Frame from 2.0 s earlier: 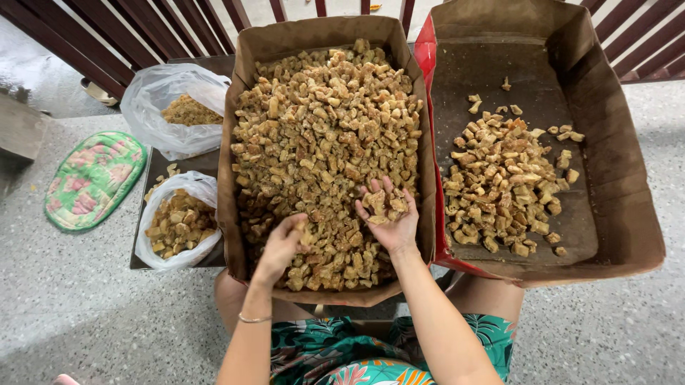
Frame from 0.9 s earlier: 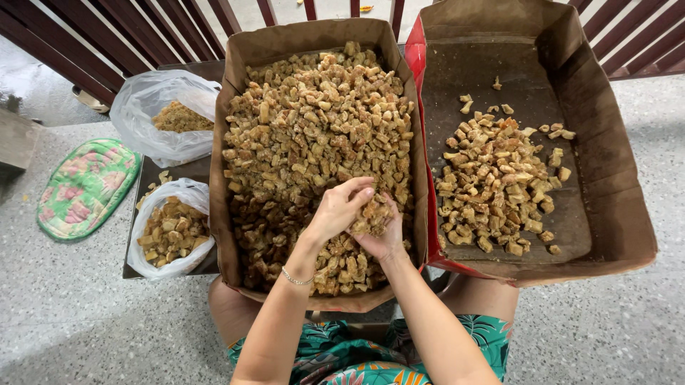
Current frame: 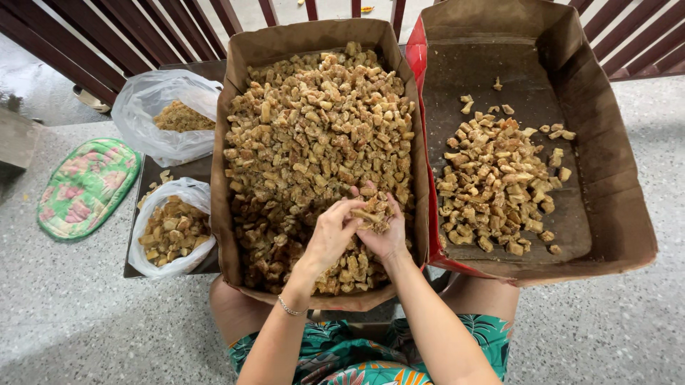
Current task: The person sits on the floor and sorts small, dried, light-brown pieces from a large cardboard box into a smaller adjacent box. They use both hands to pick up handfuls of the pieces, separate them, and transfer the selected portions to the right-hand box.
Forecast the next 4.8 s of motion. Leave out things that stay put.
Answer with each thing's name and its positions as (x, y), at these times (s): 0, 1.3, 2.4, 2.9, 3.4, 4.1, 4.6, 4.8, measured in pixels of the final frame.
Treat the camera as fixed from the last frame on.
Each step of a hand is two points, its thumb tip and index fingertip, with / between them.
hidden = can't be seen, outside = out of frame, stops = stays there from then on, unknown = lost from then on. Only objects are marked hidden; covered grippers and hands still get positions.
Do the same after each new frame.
handful of dried light-brown pieces: hidden hidden (365, 216) (360, 219) (394, 207) (384, 214) (372, 216) (374, 213)
left hand: (359, 221)/(363, 205) (288, 211)/(268, 194) (336, 208)/(348, 187) (346, 203)/(345, 199) (368, 240)/(363, 216) (340, 269)/(339, 247) (359, 195)/(362, 183) (346, 199)/(355, 177)
right hand: (388, 195)/(368, 181) (424, 172)/(416, 176) (385, 194)/(354, 192) (365, 210)/(352, 200) (410, 191)/(396, 186) (401, 191)/(385, 190) (393, 189)/(366, 186) (392, 192)/(367, 184)

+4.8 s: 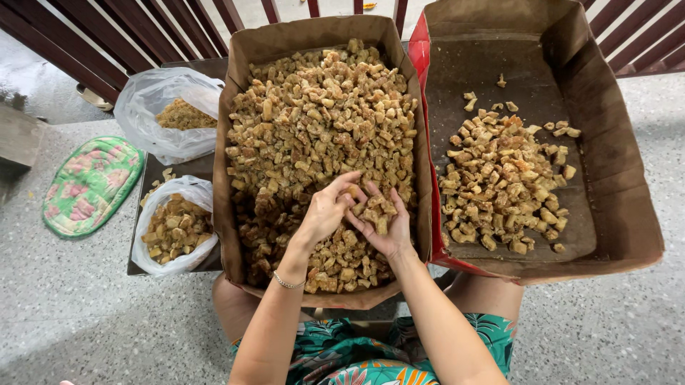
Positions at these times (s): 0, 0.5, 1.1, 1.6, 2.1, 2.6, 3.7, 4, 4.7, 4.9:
handful of dried light-brown pieces: (376, 211) (374, 209) (384, 211) (376, 216) (379, 213) (380, 209) (511, 130) hidden hidden hidden
left hand: (346, 198)/(356, 175) (326, 195)/(343, 169) (319, 235)/(321, 219) (363, 215)/(366, 198) (366, 198)/(377, 188) (353, 197)/(353, 172) (360, 261)/(339, 229) (357, 266)/(338, 236) (346, 259)/(328, 228) (345, 227)/(341, 205)
right hand: (393, 190)/(368, 182) (391, 192)/(369, 180) (401, 192)/(382, 182) (395, 191)/(366, 183) (397, 192)/(372, 184) (398, 191)/(375, 181) (570, 115)/(539, 123) (546, 131)/(552, 130) (391, 193)/(383, 193) (390, 192)/(379, 191)

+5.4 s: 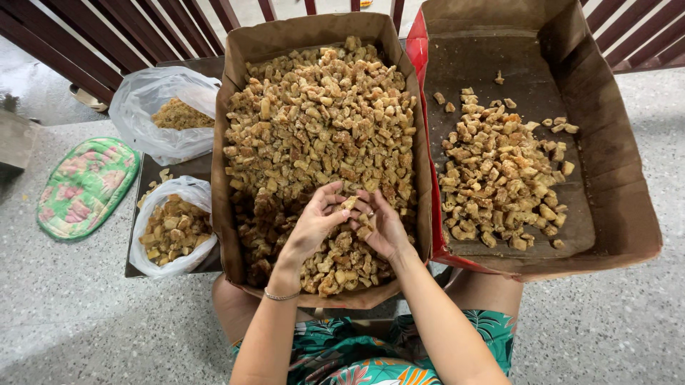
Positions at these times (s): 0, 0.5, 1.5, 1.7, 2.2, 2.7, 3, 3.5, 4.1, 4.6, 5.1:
handful of dried light-brown pieces: (356, 215) (359, 211) (359, 222) (360, 217) (384, 211) (356, 216) (352, 217) (353, 214) (359, 217) stops
left hand: (347, 211)/(342, 185) (345, 216)/(339, 187) (349, 204)/(350, 206) (344, 197)/(353, 205) (344, 238)/(346, 228) (339, 206)/(345, 200) (336, 203)/(345, 200) (338, 200)/(340, 198) (343, 203)/(354, 196) stops
right hand: (379, 191)/(358, 192) (371, 196)/(360, 196) (361, 204)/(352, 203) (369, 197)/(357, 197) (396, 188)/(384, 187) (363, 201)/(352, 201) (356, 207)/(351, 207) (361, 204)/(358, 201) (368, 200)/(355, 196) (362, 203)/(354, 204) (361, 200)/(352, 204)

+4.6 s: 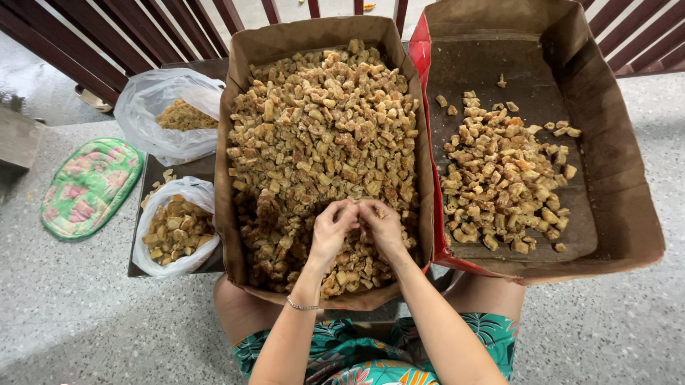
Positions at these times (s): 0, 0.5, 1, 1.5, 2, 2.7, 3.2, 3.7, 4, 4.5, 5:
handful of dried light-brown pieces: (359, 217) (359, 220) (362, 216) (365, 219) (379, 218) (456, 174) hidden hidden hidden hidden hidden
handful of dried light-brown pieces: hidden hidden hidden hidden hidden hidden hidden (358, 226) (362, 212) (365, 214) (360, 217)
left hand: (353, 207)/(356, 201) (352, 205)/(358, 202) (334, 203)/(345, 199) (355, 210)/(355, 204) (375, 210)/(383, 200) (353, 299)/(335, 251) (341, 297)/(343, 258) (355, 199)/(367, 197) (331, 179)/(346, 177) (337, 213)/(340, 178) (355, 207)/(348, 183)
right hand: (365, 204)/(358, 205) (365, 202)/(355, 206) (373, 203)/(359, 193) (369, 203)/(363, 204) (396, 195)/(375, 190) (478, 144)/(456, 144) (439, 147)/(427, 153) (392, 190)/(365, 189) (393, 190)/(365, 184) (389, 193)/(373, 188) (361, 203)/(352, 200)

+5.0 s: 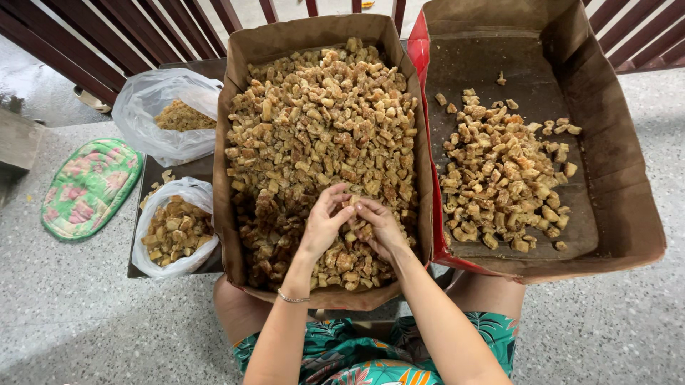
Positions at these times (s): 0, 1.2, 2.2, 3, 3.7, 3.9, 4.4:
handful of dried light-brown pieces: (359, 218) (365, 214) (367, 212) (374, 216) (385, 210) stops
left hand: (353, 208)/(346, 184) (342, 194)/(348, 194) (341, 199)/(347, 189) (363, 212)/(370, 198) (341, 282)/(342, 260) (349, 278)/(345, 248) (355, 284)/(351, 264)
right hand: (359, 204)/(351, 201) (373, 199)/(371, 192) (382, 193)/(366, 192) (388, 192)/(371, 192) (403, 191)/(387, 188) (402, 191)/(387, 186) (402, 191)/(384, 182)

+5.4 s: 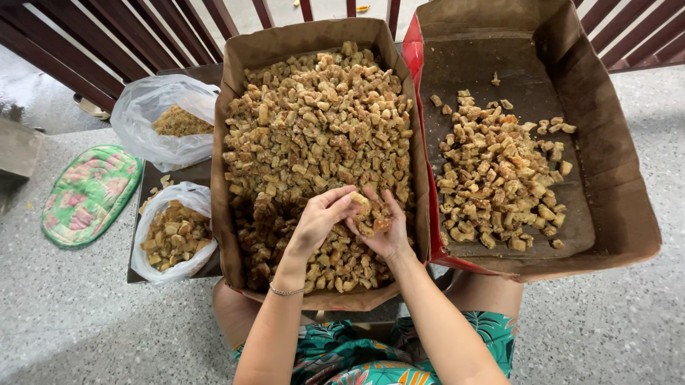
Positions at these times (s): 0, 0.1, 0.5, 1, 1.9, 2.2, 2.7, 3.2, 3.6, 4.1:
handful of dried light-brown pieces: (370, 215) (369, 212) (364, 220) (369, 218) (476, 163) hidden hidden hidden hidden hidden
handful of dried light-brown pieces: hidden hidden hidden hidden hidden hidden (344, 231) (344, 216) stops
left hand: (347, 197)/(354, 188) (346, 200)/(354, 185) (357, 198)/(355, 188) (352, 188)/(360, 194) (374, 269)/(366, 231) (401, 269)/(410, 229) (345, 244)/(343, 223) (354, 220)/(345, 201) (325, 206)/(340, 198) (328, 208)/(335, 204)
right hand: (390, 190)/(366, 187) (386, 192)/(365, 191) (368, 199)/(361, 196) (376, 194)/(360, 200) (493, 135)/(478, 140) (516, 121)/(546, 119) (389, 180)/(384, 177) (354, 209)/(348, 200) (367, 202)/(353, 196) (359, 206)/(351, 203)

